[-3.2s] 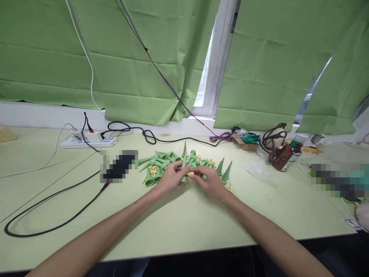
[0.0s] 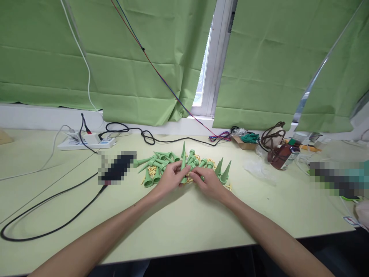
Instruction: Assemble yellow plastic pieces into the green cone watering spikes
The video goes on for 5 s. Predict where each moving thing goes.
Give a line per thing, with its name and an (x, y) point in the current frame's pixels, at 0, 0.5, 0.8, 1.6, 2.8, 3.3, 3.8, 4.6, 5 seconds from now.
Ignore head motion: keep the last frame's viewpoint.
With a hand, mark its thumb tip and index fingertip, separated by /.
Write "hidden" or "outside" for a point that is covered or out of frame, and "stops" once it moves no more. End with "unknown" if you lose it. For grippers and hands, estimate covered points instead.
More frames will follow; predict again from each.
right hand: (191, 173)/(192, 181) (190, 176)/(187, 174) (190, 175)/(190, 179) (190, 176)/(189, 175) (190, 176)/(189, 178) stops

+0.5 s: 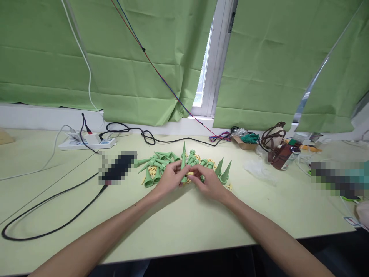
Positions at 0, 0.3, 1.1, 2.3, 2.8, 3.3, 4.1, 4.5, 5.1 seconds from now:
right hand: (190, 176)/(187, 174) (190, 175)/(190, 179) (190, 176)/(189, 175) (190, 176)/(189, 178) (190, 175)/(188, 176) (191, 175)/(190, 179) (191, 176)/(189, 176) (191, 176)/(190, 178) (191, 177)/(192, 181)

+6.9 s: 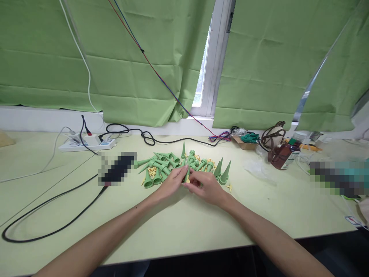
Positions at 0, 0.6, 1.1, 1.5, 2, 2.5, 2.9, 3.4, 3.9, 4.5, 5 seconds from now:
green cone watering spike: (187, 175) (184, 169) (184, 169) (184, 168) (184, 168) (189, 177) (192, 177) (195, 172) (186, 166) (177, 153) (177, 153)
left hand: (191, 164)/(198, 177) (191, 167)/(183, 175) (192, 167)/(186, 175) (192, 169)/(184, 176) (190, 167)/(181, 176) (196, 177)/(196, 180) (196, 180)/(198, 181) (199, 191)/(197, 196) (202, 197)/(196, 204) stops
right hand: (185, 184)/(193, 188) (191, 176)/(196, 183) (190, 178)/(190, 185) (190, 177)/(188, 185) (190, 177)/(190, 185) (194, 169)/(194, 174) (195, 168)/(198, 177) (204, 164)/(203, 170) (190, 154)/(192, 163) (176, 145)/(177, 149) (177, 145)/(179, 149)

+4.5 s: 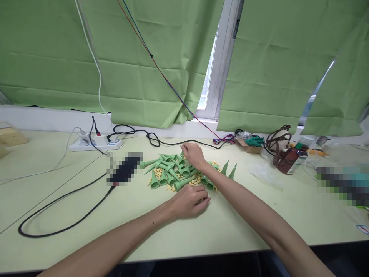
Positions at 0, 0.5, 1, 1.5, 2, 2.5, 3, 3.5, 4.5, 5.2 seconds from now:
green cone watering spike: hidden hidden hidden hidden hidden (186, 161) (192, 159) (192, 167) (198, 181) (199, 194)
left hand: (207, 199)/(200, 206) (208, 201)/(201, 207) (208, 201)/(202, 208) (209, 201)/(202, 208) (209, 202)/(201, 209) (207, 199)/(201, 207) (197, 174)/(194, 187) (194, 167)/(188, 170) (201, 174)/(198, 179) (200, 188)/(200, 188)
right hand: (182, 146)/(183, 151) (182, 146)/(184, 151) (185, 146)/(184, 142) (180, 159)/(183, 158) (179, 160)/(183, 158) (183, 159)/(188, 163) (197, 158)/(198, 166) (195, 170)/(196, 170) (201, 165)/(200, 167) (201, 165)/(200, 169)

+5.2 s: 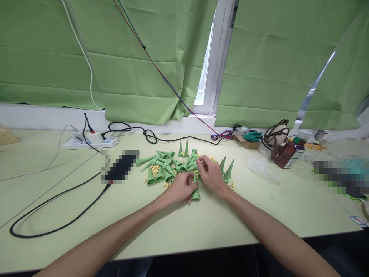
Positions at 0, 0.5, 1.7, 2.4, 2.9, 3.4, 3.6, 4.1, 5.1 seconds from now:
left hand: (197, 185)/(197, 185) (194, 179)/(198, 173) (186, 181)/(185, 187) (188, 169)/(186, 173) (190, 169)/(188, 171) (191, 166)/(190, 163) (189, 164)/(191, 161) (191, 163)/(190, 169) (192, 163)/(190, 169)
right hand: (198, 161)/(197, 165) (197, 161)/(197, 167) (196, 162)/(197, 169) (196, 162)/(196, 169) (193, 165)/(193, 172) (195, 165)/(194, 172) (192, 168)/(191, 174) (192, 167)/(191, 172) (192, 165)/(193, 169)

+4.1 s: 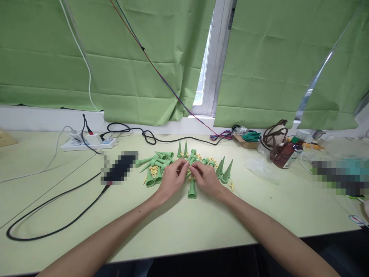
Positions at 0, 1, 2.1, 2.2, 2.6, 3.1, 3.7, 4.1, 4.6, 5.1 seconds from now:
green cone watering spike: (192, 189) (192, 189) (193, 191) (193, 191) (192, 192) (190, 190) (189, 173) (187, 168) stops
left hand: (190, 163)/(189, 170) (191, 164)/(190, 169) (196, 182)/(193, 183) (196, 183)/(193, 183) (193, 185)/(193, 182) (191, 185)/(191, 180) (192, 167)/(188, 162) (187, 161)/(185, 162) stops
right hand: (191, 167)/(190, 173) (191, 165)/(192, 169) (196, 162)/(196, 166) (196, 162)/(196, 167) (195, 163)/(195, 168) (195, 163)/(195, 168) (197, 162)/(196, 166) (196, 163)/(194, 167) (195, 164)/(193, 168) (194, 166)/(193, 171)

